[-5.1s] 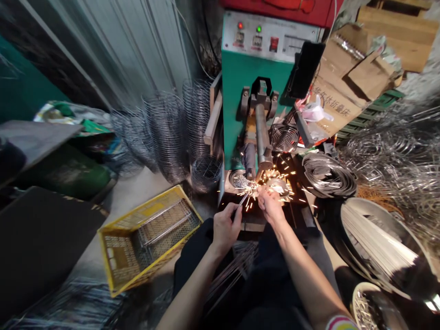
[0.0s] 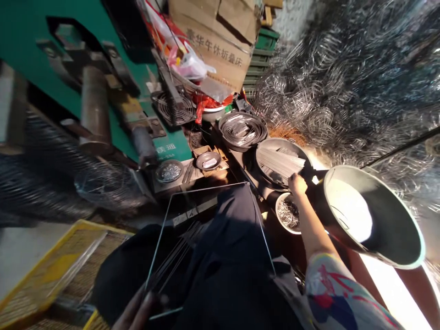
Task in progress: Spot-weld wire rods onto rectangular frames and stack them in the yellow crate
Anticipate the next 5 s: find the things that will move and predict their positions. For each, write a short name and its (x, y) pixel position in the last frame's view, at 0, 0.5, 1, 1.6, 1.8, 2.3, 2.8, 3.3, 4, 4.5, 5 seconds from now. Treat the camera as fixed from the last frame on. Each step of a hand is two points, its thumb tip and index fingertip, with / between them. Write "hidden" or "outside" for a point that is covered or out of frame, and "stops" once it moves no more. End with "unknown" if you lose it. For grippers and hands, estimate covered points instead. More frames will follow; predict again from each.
rectangular wire frame: hidden hidden (202, 234) (202, 231) (201, 230) (197, 228) (199, 228) (200, 228) (196, 230) (175, 234) (174, 235)
straight wire rod: hidden hidden hidden hidden hidden (227, 192) (193, 220) (196, 223) (179, 231) (177, 241) (173, 240)
right hand: (291, 181)/(293, 181) (288, 181)/(291, 179) (287, 181)/(290, 180) (292, 178)/(289, 178) (292, 180)/(290, 178) (243, 218)/(238, 203) (204, 236)/(200, 220) (205, 238)/(201, 223) (198, 248)/(192, 236) (204, 283)/(179, 256) (206, 278)/(173, 258)

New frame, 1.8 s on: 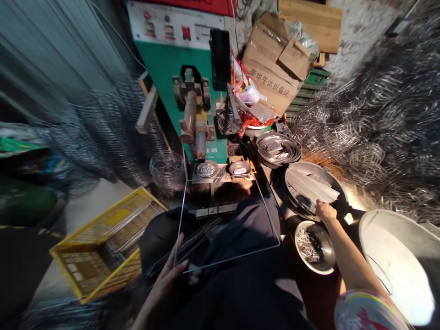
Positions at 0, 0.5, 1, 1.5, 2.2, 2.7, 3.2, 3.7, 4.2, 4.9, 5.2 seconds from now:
rectangular wire frame: (225, 220) (222, 218) (224, 219) (224, 220) (222, 219) (209, 214) (209, 214) (207, 213) (205, 209) (204, 206) (204, 204)
straight wire rod: hidden (254, 196) (223, 209) (224, 212) (212, 213) (209, 219) (208, 217) (206, 214) (204, 209) (204, 207) (204, 204)
left hand: (190, 260)/(179, 238) (190, 260)/(186, 241) (187, 264)/(181, 245) (189, 265)/(182, 244) (185, 266)/(178, 244) (170, 268)/(162, 243) (169, 271)/(159, 245) (166, 274)/(157, 246) (165, 268)/(156, 242) (164, 266)/(154, 241) (166, 265)/(155, 238)
right hand: (318, 208)/(316, 206) (264, 222)/(261, 208) (228, 224)/(226, 212) (229, 226)/(226, 215) (222, 231)/(219, 221) (219, 263)/(208, 231) (222, 260)/(205, 230) (222, 258)/(205, 227) (218, 254)/(203, 223) (219, 251)/(202, 221) (218, 250)/(202, 221)

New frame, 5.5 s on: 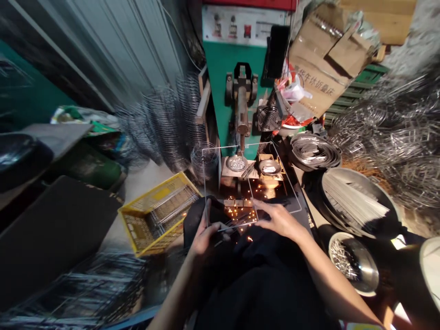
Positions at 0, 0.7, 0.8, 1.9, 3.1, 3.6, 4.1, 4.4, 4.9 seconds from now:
rectangular wire frame: (249, 183) (234, 136) (234, 134) (231, 137) hidden (277, 178) (263, 181) (250, 175) (245, 164)
straight wire rod: (250, 184) (234, 133) (234, 131) (231, 134) hidden (273, 183) (261, 183) (247, 178) hidden
short metal pin: hidden hidden hidden hidden hidden hidden hidden (311, 182) (255, 164)
left hand: (220, 224)/(210, 203) (214, 158)/(211, 149) (214, 157)/(210, 148) (212, 167)/(205, 156) unknown
right hand: (257, 222)/(251, 197) (246, 153)/(247, 142) (246, 152)/(247, 140) (270, 146)/(269, 149) (348, 240)/(346, 239) (345, 242)/(345, 242) (357, 245)/(355, 247) (315, 183)/(312, 183) (254, 163)/(255, 169)

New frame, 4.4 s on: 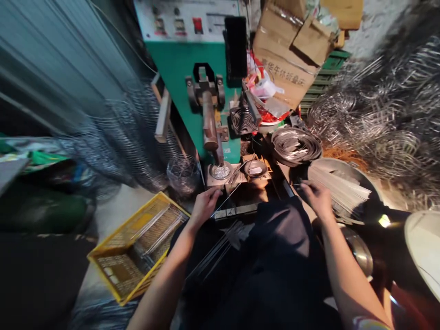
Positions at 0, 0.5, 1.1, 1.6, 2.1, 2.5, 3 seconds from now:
rectangular wire frame: (233, 191) (226, 179) (216, 173) (213, 172) (212, 171) stops
short metal pin: (298, 185) (238, 176) (222, 172) (219, 170) (218, 169) stops
left hand: (221, 189)/(224, 193) (217, 193)/(222, 196) (207, 198)/(213, 199) (204, 196)/(210, 197) (203, 195)/(209, 195) stops
right hand: (303, 187)/(300, 186) (236, 176)/(238, 181) (221, 175)/(224, 179) (219, 172)/(223, 176) (217, 171)/(222, 175) stops

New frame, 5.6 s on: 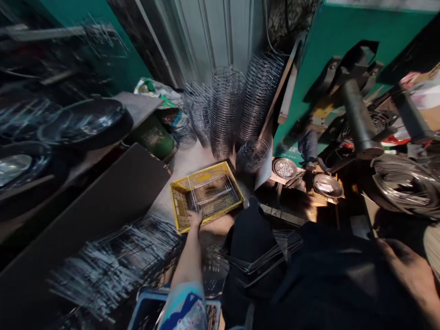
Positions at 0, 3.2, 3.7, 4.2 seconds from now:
rectangular wire frame: hidden hidden (356, 276) (345, 265)
straight wire rod: hidden outside (362, 256) (380, 262)
right hand: (378, 241)/(378, 243) outside outside/(359, 297) outside/(381, 304)

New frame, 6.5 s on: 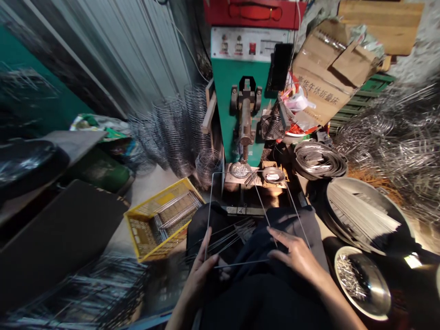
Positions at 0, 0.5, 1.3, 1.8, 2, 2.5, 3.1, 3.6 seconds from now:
rectangular wire frame: (256, 217) (256, 218) (252, 211) (253, 212) (253, 212) (252, 204) (253, 203) (244, 167)
straight wire rod: (264, 210) (268, 213) (253, 210) (253, 212) (253, 212) (252, 204) (253, 203) (243, 166)
left hand: (219, 251)/(209, 232) (221, 252)/(210, 232) (221, 250)/(207, 229) (219, 252)/(206, 231) (219, 252)/(206, 230) (219, 247)/(207, 226) (220, 244)/(208, 224) (220, 198)/(217, 183)
right hand: (271, 254)/(266, 229) (268, 253)/(263, 229) (261, 261)/(253, 234) (260, 260)/(252, 233) (261, 259)/(252, 233) (262, 254)/(252, 228) (261, 249)/(252, 225) (252, 199)/(252, 180)

